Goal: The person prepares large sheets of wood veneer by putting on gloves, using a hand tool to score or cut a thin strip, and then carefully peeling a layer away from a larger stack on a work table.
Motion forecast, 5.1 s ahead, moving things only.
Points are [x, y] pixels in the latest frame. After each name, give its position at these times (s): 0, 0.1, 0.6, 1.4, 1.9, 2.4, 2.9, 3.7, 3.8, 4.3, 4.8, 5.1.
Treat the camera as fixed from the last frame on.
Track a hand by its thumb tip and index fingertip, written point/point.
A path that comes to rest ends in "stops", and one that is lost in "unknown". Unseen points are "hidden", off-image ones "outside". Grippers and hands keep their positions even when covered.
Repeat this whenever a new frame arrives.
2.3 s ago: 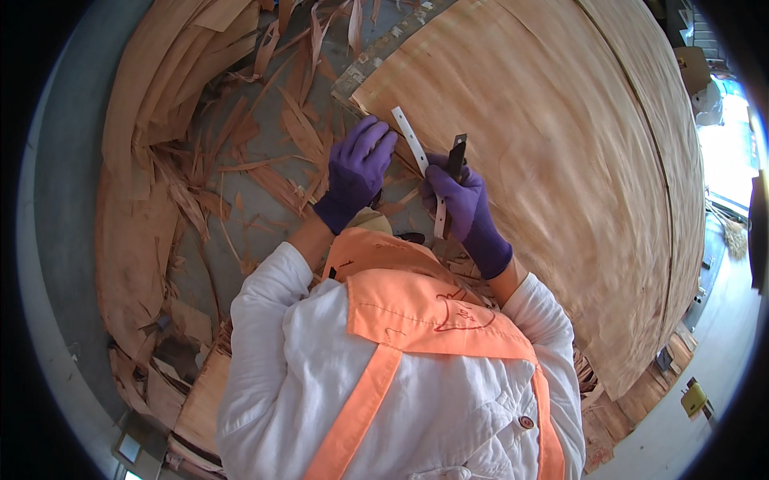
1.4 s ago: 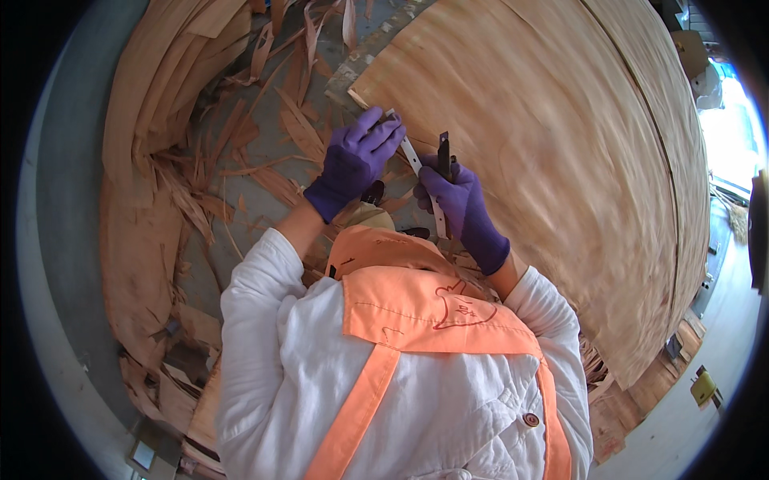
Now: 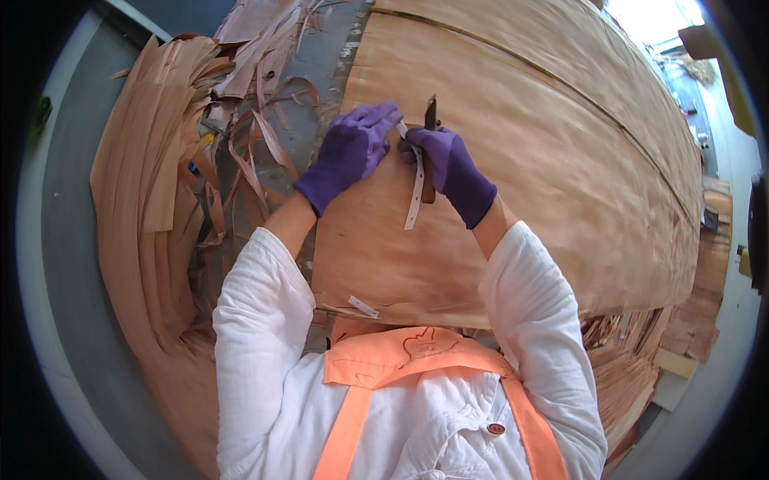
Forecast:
dark-bladed knife with wooden handle: [429, 138] [429, 142] [492, 193] [557, 375] [600, 348] [641, 295] [647, 251] [638, 248] [640, 248] [643, 235] [658, 267] [639, 327]
white perforated tape strip: [418, 175] [417, 177] [465, 200] [554, 365] [598, 339] [638, 288] [643, 249] [633, 254] [635, 255] [638, 243] [652, 270] [636, 323]
left hand: [384, 141]/[390, 114] [375, 137]/[390, 116] [357, 134]/[384, 123] [494, 213]/[506, 183] [585, 222]/[596, 198] [633, 236]/[642, 211] [632, 233]/[639, 228] [627, 236]/[636, 229] [626, 234]/[633, 228] [624, 229]/[629, 222] [622, 227]/[628, 222] [641, 237]/[644, 234]
right hand: [410, 132]/[403, 138] [408, 140]/[403, 151] [472, 201]/[467, 203] [558, 369]/[555, 362] [601, 342]/[598, 338] [641, 288]/[638, 285] [647, 246]/[643, 244] [638, 244]/[634, 245] [638, 246]/[635, 247] [639, 247]/[636, 248] [654, 268]/[650, 267] [638, 325]/[636, 320]

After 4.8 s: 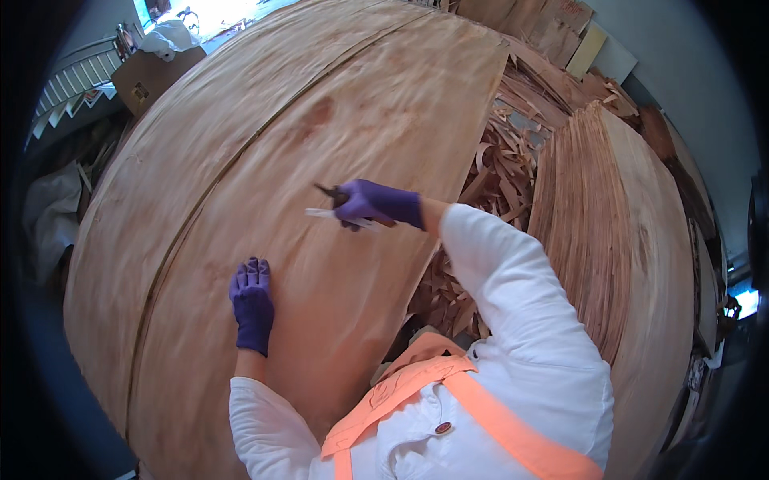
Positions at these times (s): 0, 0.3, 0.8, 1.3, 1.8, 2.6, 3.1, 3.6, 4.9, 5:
dark-bladed knife with wooden handle: [342, 198] [468, 223] [554, 198] [564, 145] [560, 108] [538, 62] [520, 58] [546, 79] [470, 139] [471, 138]
white perforated tape strip: [342, 217] [454, 239] [545, 205] [555, 145] [553, 107] [533, 62] [518, 57] [502, 40] [489, 74] [489, 75]
left hand: [259, 286]/[260, 264] [266, 262]/[267, 249] [385, 155]/[371, 136] [408, 101]/[403, 95] [467, 63]/[456, 52] [478, 52]/[472, 45] [513, 67]/[512, 62] [500, 40]/[496, 33] [491, 54]/[476, 43] [491, 53]/[477, 42]
right hand: [336, 219]/[339, 218] [459, 235]/[451, 233] [548, 201]/[544, 201] [557, 143]/[555, 145] [555, 106]/[554, 107] [536, 62]/[532, 62] [523, 61]/[517, 56] [541, 77]/[539, 80] [468, 136]/[464, 137] [468, 135]/[465, 136]

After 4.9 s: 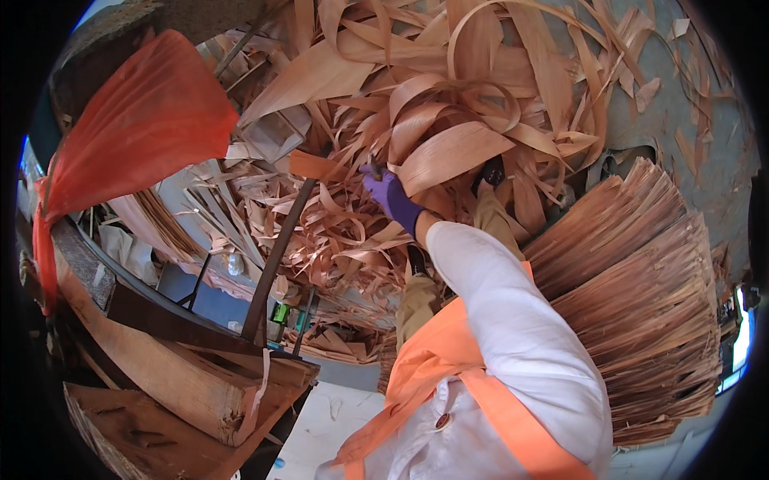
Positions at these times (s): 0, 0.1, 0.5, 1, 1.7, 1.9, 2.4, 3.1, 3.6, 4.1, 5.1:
dark-bladed knife with wooden handle: [376, 172] [385, 155] [369, 91] [383, 132] outside outside hidden hidden hidden hidden hidden
white perforated tape strip: [263, 378] [267, 376] hidden hidden outside outside outside outside outside [254, 464] [199, 476]
triangular piece of wood veneer: [310, 79] [310, 79] [310, 79] [315, 129] hidden outside outside [149, 478] [169, 470] [164, 454] [188, 452]
right hand: [364, 177]/[360, 169] [370, 160]/[366, 153] [355, 98]/[353, 88] [363, 132]/[357, 118] outside outside unknown

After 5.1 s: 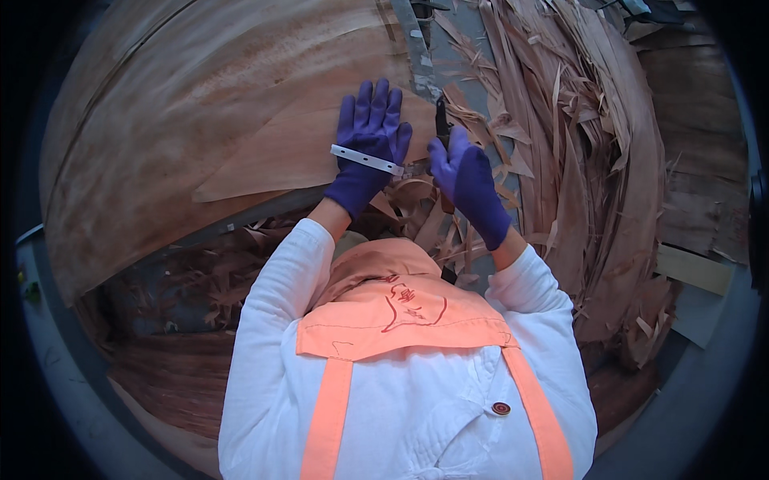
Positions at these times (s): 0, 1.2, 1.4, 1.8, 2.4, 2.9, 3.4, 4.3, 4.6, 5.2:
dark-bladed knife with wooden handle: [443, 138] [429, 148] [428, 147] [435, 187] [510, 133] [431, 141] [318, 173] [380, 212] [303, 140] [300, 144]
white perforated tape strip: [367, 160] [369, 161] [371, 169] [375, 170] [378, 169] [270, 229] [266, 226] stops
triangular piece of wood veneer: [315, 142] [315, 144] [315, 144] [315, 144] [301, 154] [311, 151] [290, 155] [263, 157] stops
left hand: [405, 125]/[397, 90] [409, 128]/[410, 94] [413, 133]/[414, 100] [417, 137]/[419, 107] [411, 129]/[405, 92] [283, 165]/[277, 146] [279, 174]/[260, 155] [278, 173]/[264, 153] [287, 169]/[244, 146] [287, 170]/[258, 150]
right hand: [434, 141]/[447, 143] [426, 162]/[438, 158] [426, 163]/[439, 159] [434, 208]/[444, 202] [494, 124]/[489, 119] [419, 135]/[420, 132] [328, 187]/[336, 179] [382, 219]/[388, 206] [316, 138]/[310, 131] [293, 160]/[289, 154]

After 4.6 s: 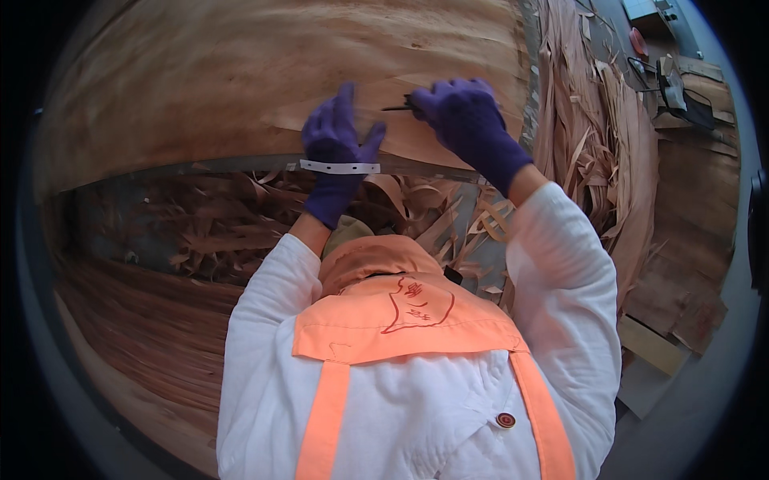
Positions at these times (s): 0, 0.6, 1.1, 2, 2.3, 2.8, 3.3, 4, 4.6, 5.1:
dark-bladed knife with wooden handle: [412, 107] [397, 109] [467, 108] [574, 147] [482, 88] [568, 55] [484, 75] [483, 191] [452, 196] [431, 155]
white perforated tape strip: [339, 167] [335, 168] [338, 170] [395, 173] [395, 172] [399, 170] [396, 168] [409, 165] [399, 164] [398, 165]
triangular piece of wood veneer: [399, 122] [399, 122] [399, 122] [399, 122] [399, 122] [453, 129] [464, 137] [472, 159] [465, 150] [449, 126]
left hand: [381, 126]/[351, 84] [379, 128]/[357, 96] [378, 127]/[364, 99] [430, 141]/[439, 123] [428, 137]/[435, 120] [426, 143]/[433, 117] [419, 139]/[426, 120] [452, 184]/[440, 141] [428, 156]/[434, 130] [432, 152]/[431, 131]
right hand: [427, 111]/[423, 102] [386, 121]/[380, 114] [485, 108]/[478, 107] [570, 150]/[574, 137] [482, 93]/[491, 60] [569, 54]/[570, 49] [468, 81]/[487, 54] [472, 190]/[474, 177] [431, 199]/[434, 193] [418, 164]/[420, 140]

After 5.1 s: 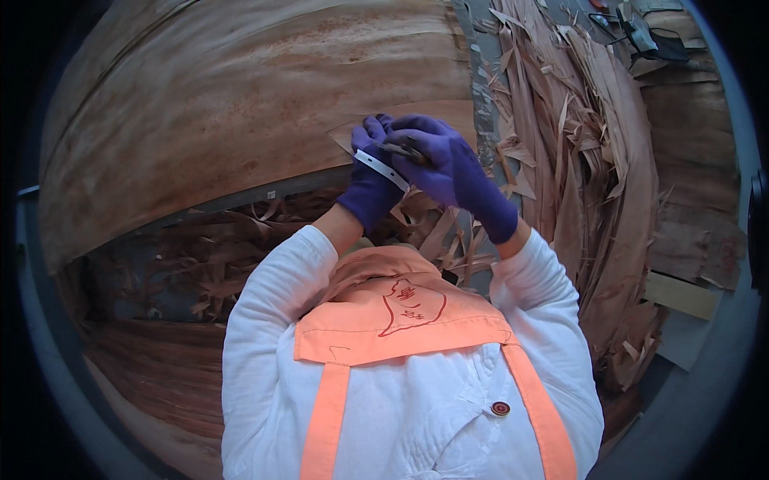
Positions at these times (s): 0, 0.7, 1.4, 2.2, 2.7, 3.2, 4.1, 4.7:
dark-bladed knife with wooden handle: [408, 151] [413, 137] [517, 162] [483, 112] [477, 102] [483, 151] [474, 147] [518, 117]
white perforated tape strip: [382, 169] [394, 173] [493, 178] [466, 134] [463, 137] [457, 133] [452, 123] [455, 120]
triangular piece of wood veneer: [421, 120] [412, 111] [427, 124] [433, 136] stops
left hand: [414, 151]/[409, 131] [419, 150]/[406, 135] [425, 137]/[391, 135] [425, 125]/[439, 108] [432, 119]/[462, 90] [426, 124]/[457, 116] [441, 141]/[465, 139] [441, 105]/[454, 85]
right hand: [398, 162]/[394, 140] [403, 165]/[392, 148] [505, 155]/[499, 143] [464, 110]/[469, 105] [457, 104]/[461, 102] [465, 150]/[470, 149] [461, 151]/[465, 145] [499, 118]/[503, 115]

